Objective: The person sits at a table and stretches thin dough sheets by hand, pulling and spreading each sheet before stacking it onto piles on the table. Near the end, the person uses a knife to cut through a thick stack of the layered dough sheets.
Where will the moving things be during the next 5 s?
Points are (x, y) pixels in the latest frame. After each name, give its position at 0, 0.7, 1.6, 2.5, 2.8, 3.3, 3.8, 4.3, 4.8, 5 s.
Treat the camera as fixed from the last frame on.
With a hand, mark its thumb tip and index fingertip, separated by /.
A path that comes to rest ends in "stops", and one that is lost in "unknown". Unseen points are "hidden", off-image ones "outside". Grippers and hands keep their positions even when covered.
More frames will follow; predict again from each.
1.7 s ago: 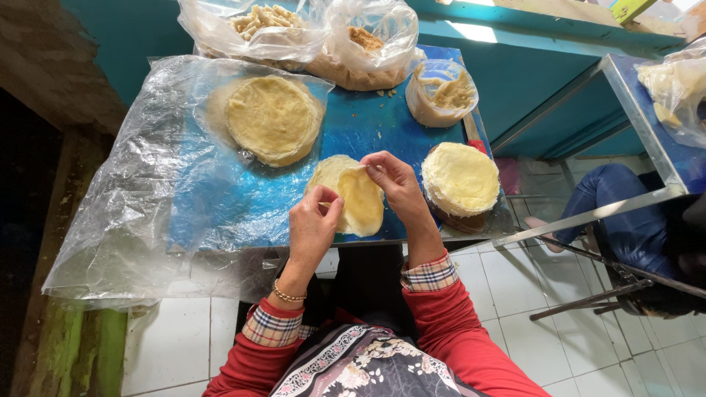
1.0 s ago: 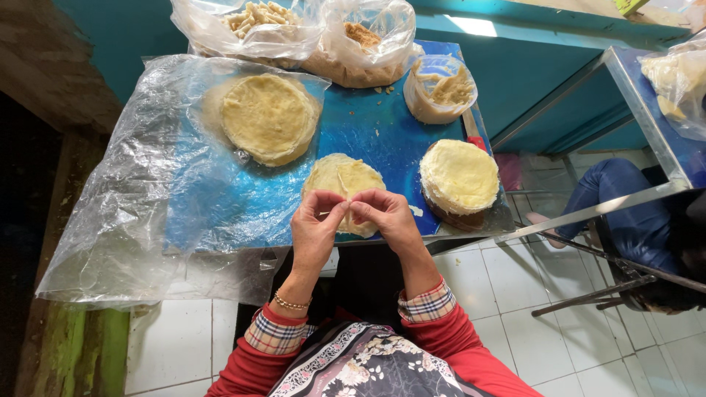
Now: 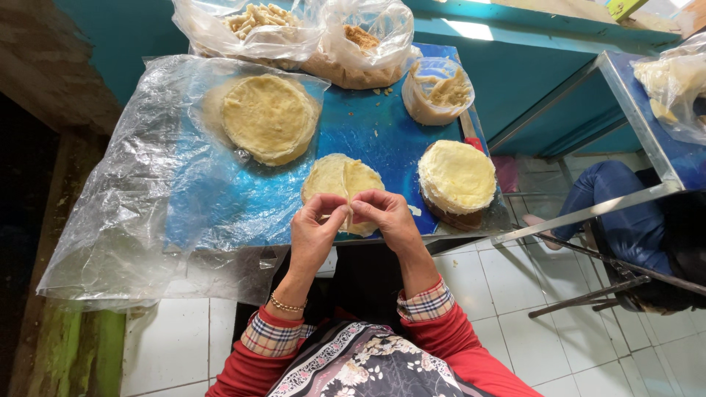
thin round dough sheet: (363, 187) (359, 188) (360, 200) (360, 210) (367, 213) (372, 211) (392, 212) (511, 120) (448, 169) (451, 170)
thin round dough sheet: hidden hidden hidden hidden hidden (322, 211) (281, 213) (290, 219) stops
left hand: (346, 208)/(344, 203) (345, 209)/(345, 206) (343, 208)/(343, 195) (346, 192)/(351, 189) (356, 208)/(356, 197) (288, 195)/(290, 197) (238, 195)/(241, 195) (268, 192)/(270, 193) (271, 194)/(272, 195) (274, 196)/(276, 197)
right hand: (357, 205)/(354, 202) (354, 209)/(354, 203) (374, 196)/(368, 196) (381, 195)/(377, 190) (359, 214)/(360, 196) (406, 191)/(393, 191) (436, 189)/(421, 183) (500, 120)/(505, 121) (439, 184)/(449, 180) (435, 194)/(444, 186)

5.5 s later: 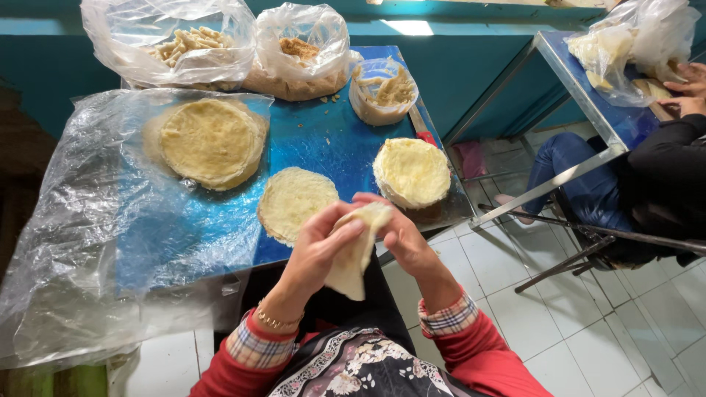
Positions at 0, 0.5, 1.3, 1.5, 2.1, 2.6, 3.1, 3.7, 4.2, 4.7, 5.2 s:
thin round dough sheet: (354, 249) (390, 222) (413, 171) stops
thin round dough sheet: hidden hidden hidden hidden hidden hidden hidden (309, 196) (307, 200) (315, 199) (341, 199)
left hand: (353, 222)/(358, 219) (357, 206)/(365, 198) (391, 145)/(385, 139) (388, 163)/(382, 140) (386, 167)/(386, 148) (387, 174)/(374, 154) (269, 245)/(273, 234) (293, 211)/(291, 212) (290, 212)/(293, 211) (311, 208)/(312, 200) (234, 224)/(233, 215)
right hand: (399, 232)/(375, 196) (415, 198)/(402, 197) (427, 141)/(430, 142) (428, 149)/(438, 137) (435, 172)/(437, 159) (430, 177)/(425, 170) (298, 228)/(302, 222) (308, 222)/(309, 217) (322, 199)/(320, 201) (310, 200)/(318, 190) (364, 164)/(359, 166)

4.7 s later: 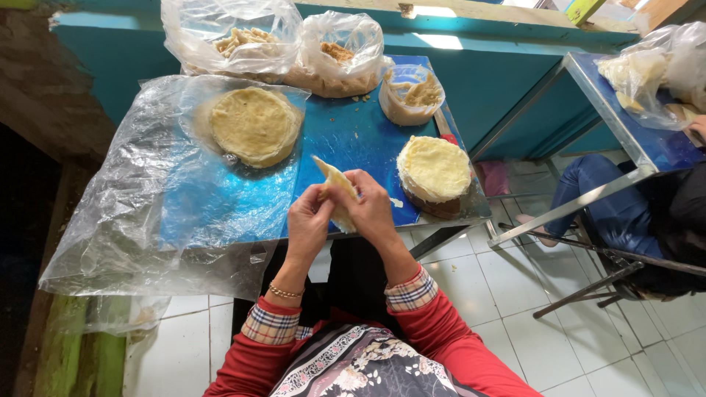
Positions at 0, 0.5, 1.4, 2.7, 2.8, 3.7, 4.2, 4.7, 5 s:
thin round dough sheet: (339, 190) (363, 194) (394, 182) (348, 223) (349, 223) (352, 228) (355, 241) (352, 226) (360, 228)
thin round dough sheet: hidden (298, 214) (330, 175) stops
left hand: (334, 198)/(336, 192) (263, 205)/(263, 197) (331, 205)/(328, 188) (332, 221)/(344, 187) (334, 224)/(344, 189) (337, 223)/(339, 221) (345, 215)/(348, 217) (328, 207)/(336, 213) (326, 209)/(329, 213)
right hand: (334, 189)/(342, 182) (388, 161)/(383, 163) (394, 165)/(393, 162) (350, 219)/(348, 222) (348, 220)/(349, 223) (369, 217)/(361, 216) (354, 219)/(359, 216) (362, 215)/(361, 211) (369, 205)/(368, 209)

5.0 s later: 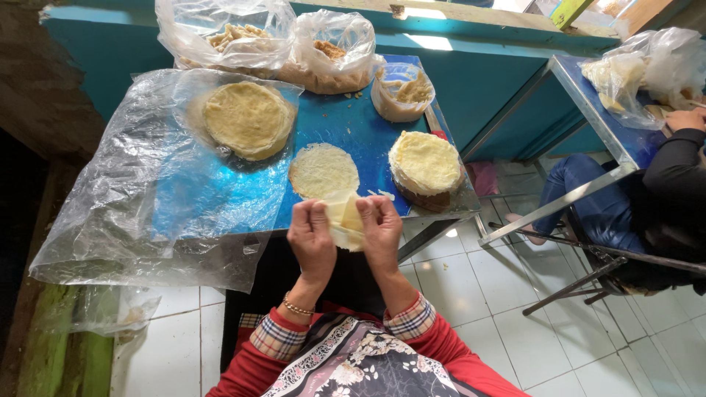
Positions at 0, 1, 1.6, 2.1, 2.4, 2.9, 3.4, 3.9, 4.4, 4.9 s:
thin round dough sheet: (353, 221) (431, 164) (423, 159) (429, 158) (429, 158) (429, 158) hidden hidden hidden hidden
thin round dough sheet: (334, 223) (260, 218) (287, 231) (363, 229) (369, 230) (438, 131) (425, 162) stops
left hand: (319, 203)/(322, 207) (239, 196)/(248, 202) (273, 200)/(278, 208) (353, 198)/(362, 202) (344, 200)/(357, 204) (421, 128)/(419, 122) (404, 168)/(411, 166) (362, 182)/(366, 167) (290, 207)/(291, 194) (324, 204)/(330, 200)
right hand: (362, 200)/(361, 204) (451, 153)/(451, 157) (435, 133)/(439, 134) (436, 170)/(403, 157) (392, 217)/(391, 216) (462, 139)/(463, 133) (445, 180)/(441, 169) (449, 186)/(448, 175) (333, 193)/(335, 189) (328, 208)/(334, 195)

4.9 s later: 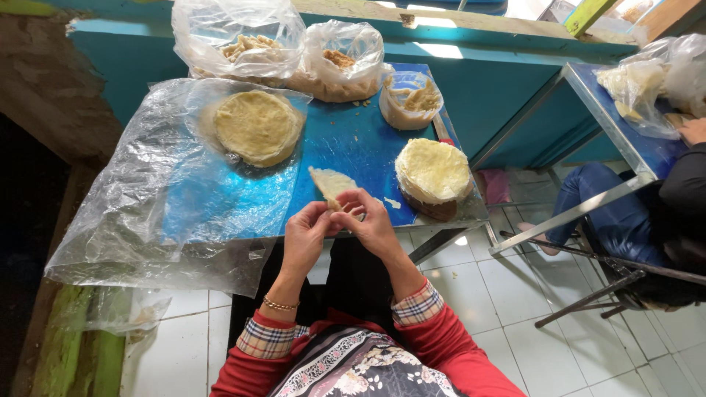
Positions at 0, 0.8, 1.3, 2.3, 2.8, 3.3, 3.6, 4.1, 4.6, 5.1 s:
thin round dough sheet: (333, 187) (336, 219) (350, 224) (426, 167) (430, 165) (432, 166) (431, 164) (431, 164) (431, 164) hidden
thin round dough sheet: hidden (336, 221) (344, 226) (286, 244) (292, 241) (317, 243) (346, 236) (378, 237) (481, 161) (426, 163)
left hand: (330, 210)/(337, 206) (325, 207)/(329, 205) (332, 218)/(336, 214) (273, 222)/(272, 211) (286, 222)/(284, 212) (311, 222)/(311, 214) (339, 213)/(344, 208) (353, 224)/(357, 215) (347, 218)/(358, 212) (381, 176)/(390, 173)
right hand: (334, 214)/(340, 202) (349, 211)/(346, 211) (361, 201)/(360, 206) (434, 130)/(433, 133) (445, 134)/(451, 134) (449, 147)/(457, 141) (425, 166)/(416, 155) (397, 214)/(384, 207) (499, 139)/(494, 134) (427, 170)/(428, 165)

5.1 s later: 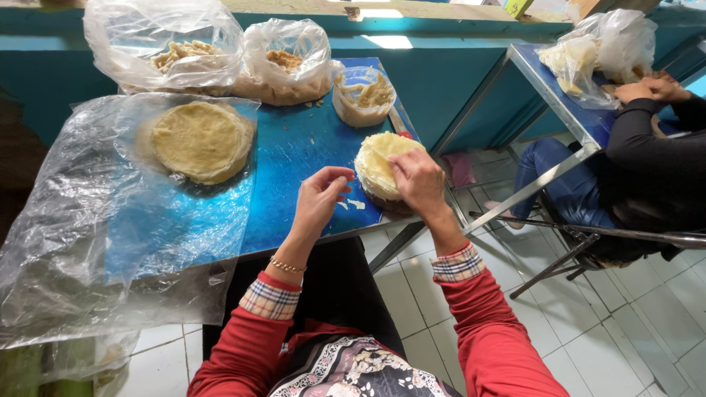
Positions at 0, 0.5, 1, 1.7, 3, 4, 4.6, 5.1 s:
thick stack of pale dough sheets: (386, 168) (386, 168) (392, 169) (363, 169) (317, 178) stops
red-handled knife: (400, 128) (400, 128) (400, 128) (400, 128) (422, 140) (323, 152) (329, 159) (333, 165)
thin round dough sheet: (387, 158) (393, 161) (394, 168) (364, 168) (319, 177) (313, 172) stops
left hand: (344, 176)/(353, 172) (370, 154)/(355, 156) (378, 159)/(352, 155) (343, 165)/(332, 161) (295, 195)/(278, 182) (284, 187)/(288, 169) (296, 188)/(306, 162) (297, 192)/(310, 164)
right hand: (389, 165)/(390, 160) (377, 180)/(377, 168) (431, 161)/(429, 155) (393, 169)/(398, 158) (424, 186)/(438, 162) (360, 210)/(338, 179) (344, 198)/(326, 169) (361, 208)/(341, 181)

